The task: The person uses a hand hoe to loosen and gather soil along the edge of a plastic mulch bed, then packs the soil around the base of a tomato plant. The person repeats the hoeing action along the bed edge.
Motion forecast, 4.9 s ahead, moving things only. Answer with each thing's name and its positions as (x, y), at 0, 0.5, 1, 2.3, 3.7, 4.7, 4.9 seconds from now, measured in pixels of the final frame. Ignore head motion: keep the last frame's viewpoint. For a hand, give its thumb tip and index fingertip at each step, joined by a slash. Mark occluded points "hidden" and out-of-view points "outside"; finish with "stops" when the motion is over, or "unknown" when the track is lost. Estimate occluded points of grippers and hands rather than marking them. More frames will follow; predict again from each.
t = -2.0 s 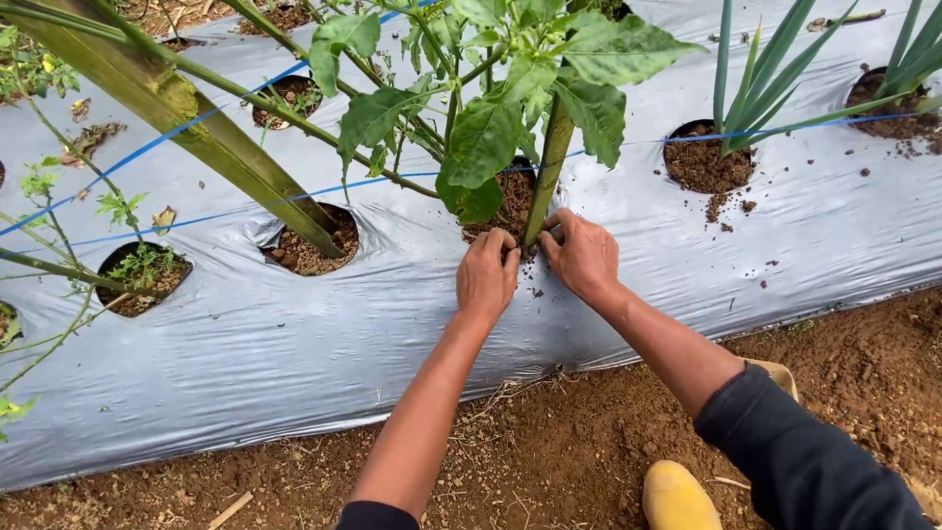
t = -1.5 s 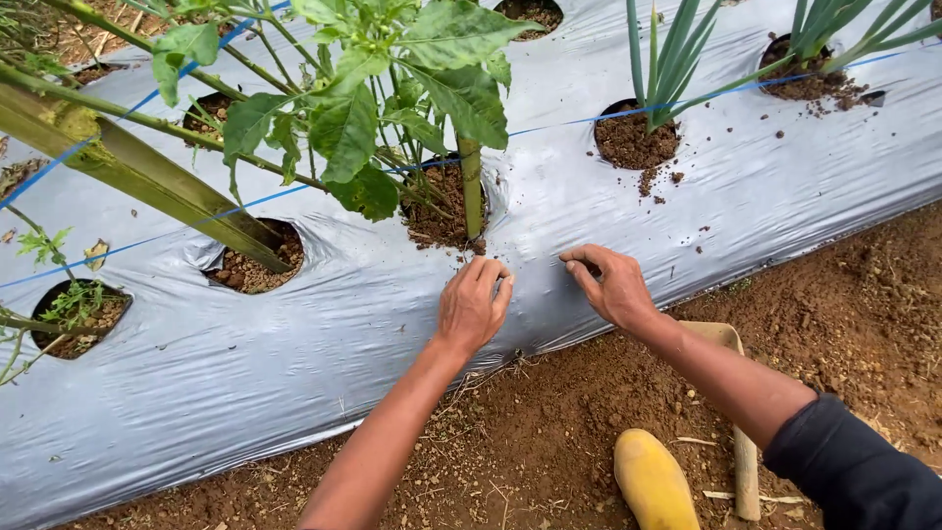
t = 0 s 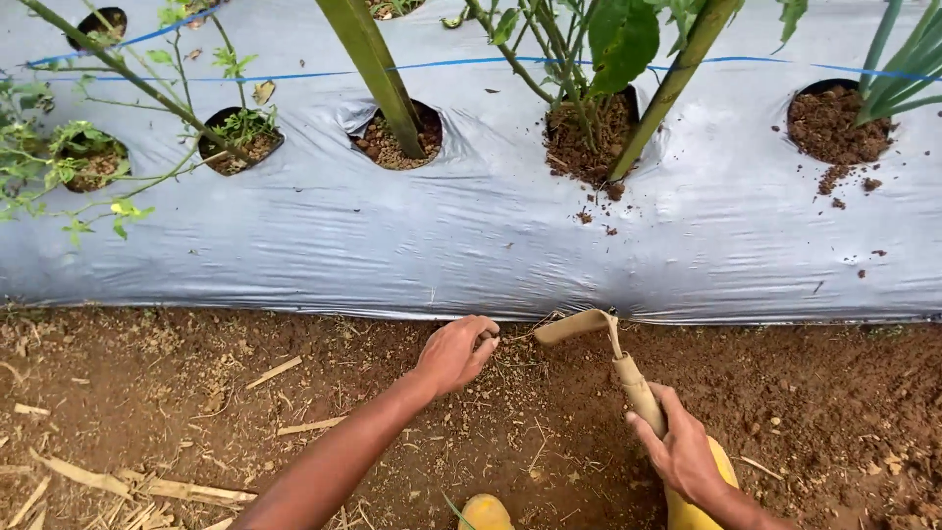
hand hoe with wooden handle: (630, 375) (589, 369) (603, 407) (601, 383) (572, 379) (582, 384) (582, 379)
left hand: (493, 341)/(495, 334) (486, 368)/(490, 351) (513, 344)/(516, 341) (519, 401)/(518, 376) (527, 413)/(516, 375) (536, 417)/(528, 380) (537, 418)/(530, 381)
right hand: (631, 419)/(640, 397) (596, 417)/(607, 403) (604, 452)/(614, 452) (605, 424)/(608, 416) (580, 425)/(585, 416) (591, 436)/(595, 423) (597, 432)/(596, 418)

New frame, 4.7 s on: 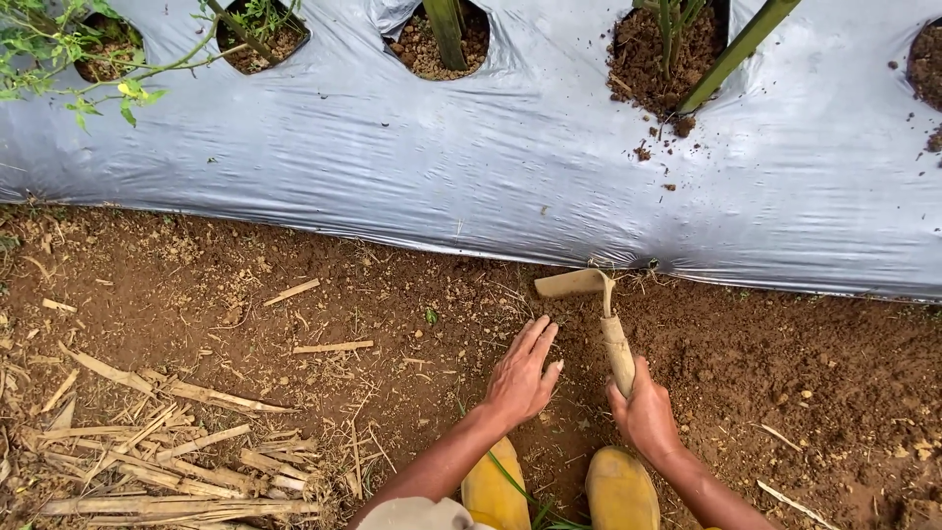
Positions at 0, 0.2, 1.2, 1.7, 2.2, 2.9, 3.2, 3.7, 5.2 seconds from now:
hand hoe with wooden handle: (614, 334) (614, 329) (611, 342) (591, 311) (579, 291) (587, 315) (572, 306) (581, 323) (586, 354)
left hand: (559, 362)/(554, 325) (560, 364)/(556, 326) (541, 394)/(535, 355) (422, 374)/(448, 347) (504, 363)/(520, 329) (485, 372)/(498, 331) (484, 345)/(475, 307) (494, 374)/(492, 330) (504, 389)/(509, 353)
right hand: (613, 386)/(619, 374) (621, 383)/(621, 370) (618, 396)/(619, 387) (604, 363)/(606, 355) (608, 337)/(610, 319) (590, 367)/(594, 355) (577, 356)/(582, 341) (582, 380)/(585, 368) (598, 406)/(598, 392)

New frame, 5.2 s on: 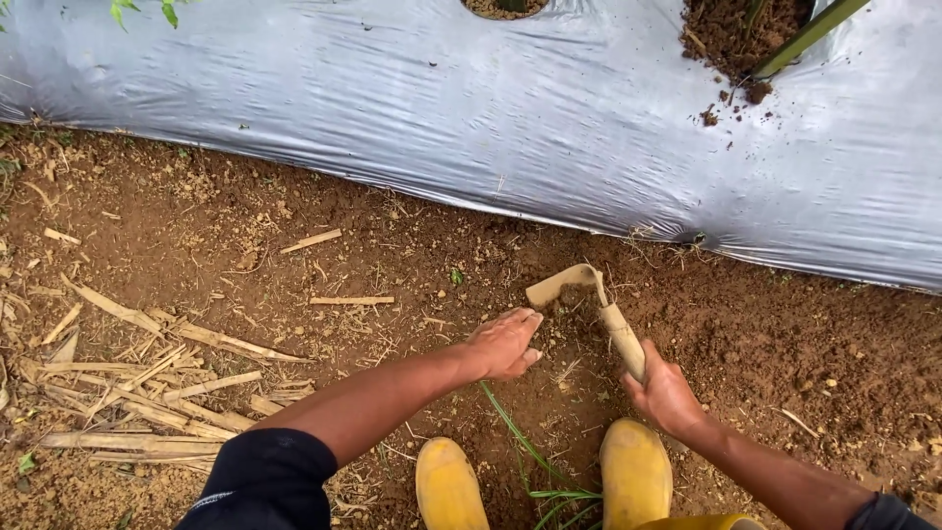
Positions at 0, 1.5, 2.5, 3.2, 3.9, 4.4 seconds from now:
hand hoe with wooden handle: (617, 324) (638, 311) (654, 292) (555, 256) (564, 284) (559, 296)
left hand: (532, 353)/(537, 317) (541, 375)/(556, 345) (589, 352)/(618, 330) (456, 330)/(469, 290) (461, 304)/(477, 274) (451, 335)/(460, 297)
right hand: (626, 376)/(626, 363) (648, 370)/(645, 357) (648, 344)/(654, 330) (554, 309)/(566, 299) (559, 327)/(571, 322) (561, 343)/(566, 335)

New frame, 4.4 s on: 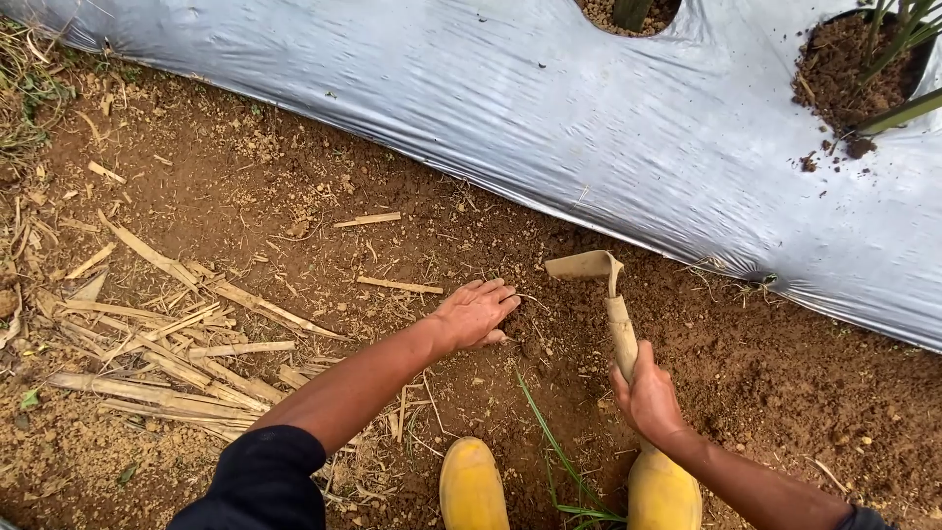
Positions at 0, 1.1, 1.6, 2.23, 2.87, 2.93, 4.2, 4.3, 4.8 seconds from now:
hand hoe with wooden handle: (620, 318) (627, 294) (608, 344) (667, 346) (610, 333) (610, 330) (573, 364) (572, 367) (522, 361)
left hand: (501, 339)/(513, 303) (489, 337)/(504, 306) (479, 318)/(503, 301) (469, 324)/(500, 299) (466, 316)/(500, 303) (467, 316)/(500, 305) (505, 326)/(520, 317) (505, 341)/(526, 323) (480, 311)/(530, 304)
right hand: (617, 366)/(621, 358) (638, 349)/(638, 338) (575, 384)/(587, 374) (611, 359)/(615, 356) (574, 369)/(575, 363) (573, 369)/(575, 363) (530, 402)/(535, 395) (528, 404)/(531, 397) (505, 406)/(508, 388)

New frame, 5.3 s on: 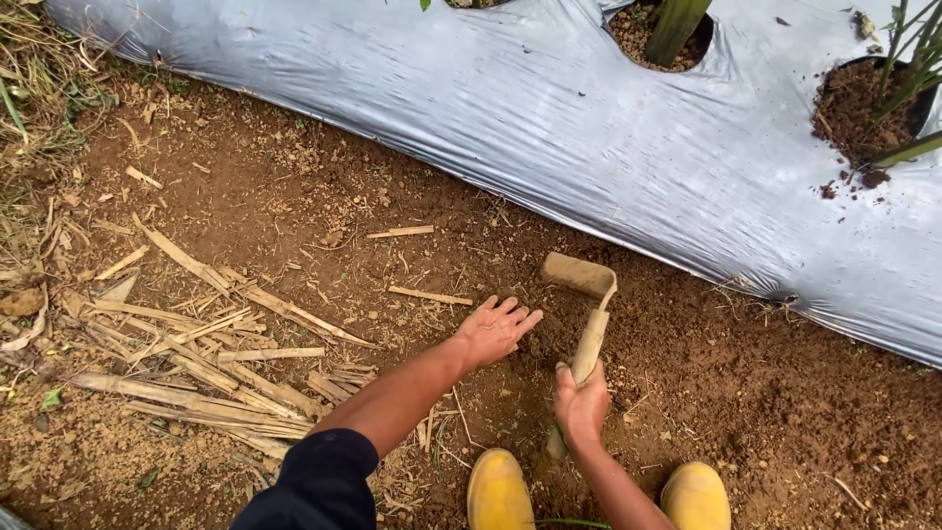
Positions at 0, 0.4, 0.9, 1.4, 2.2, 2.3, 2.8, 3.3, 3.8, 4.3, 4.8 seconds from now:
hand hoe with wooden handle: (593, 331) (621, 299) (614, 300) (607, 298) (589, 320) (582, 326) (584, 346) (582, 343) (580, 330) (530, 362) (596, 300)
left hand: (494, 316)/(524, 307) (491, 323)/(523, 310) (497, 328)/(527, 311) (501, 333)/(527, 314) (508, 346)/(529, 323) (509, 347)/(530, 323) (504, 316)/(530, 305) (489, 326)/(526, 316) (497, 362)/(535, 326) (485, 354)/(531, 323) (484, 345)/(515, 315)
right hand: (561, 371)/(566, 364) (603, 337)/(614, 333) (599, 337)/(609, 332) (587, 339)/(598, 332) (566, 363)/(571, 356) (561, 373)/(565, 366) (557, 384)/(561, 376) (559, 384)/(561, 381) (554, 371)/(558, 365) (517, 412)/(520, 401) (576, 349)/(580, 344)

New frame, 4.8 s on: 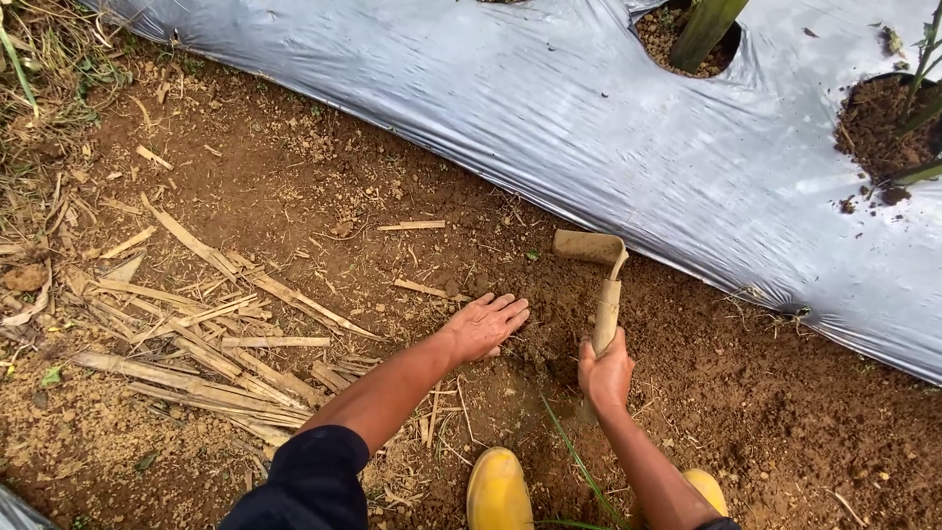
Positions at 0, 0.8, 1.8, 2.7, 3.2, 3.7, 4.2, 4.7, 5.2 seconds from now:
hand hoe with wooden handle: (609, 300) (616, 337) (574, 367) (585, 273) (574, 276) (570, 275) (573, 306) (546, 327) (563, 250)
left hand: (493, 340)/(525, 312) (487, 313)/(522, 301) (486, 329)/(557, 344) (494, 322)/(507, 296) (492, 326)/(506, 299) (492, 322)/(506, 297) (492, 323)/(506, 296) (481, 308)/(518, 283) (488, 326)/(505, 285)
right hand: (586, 348)/(591, 343) (588, 377)/(595, 368) (536, 403)/(540, 399) (571, 314)/(583, 306) (557, 324)/(566, 316) (553, 329)/(561, 323) (552, 350)/(555, 349) (532, 373)/(536, 366) (551, 292)/(564, 286)

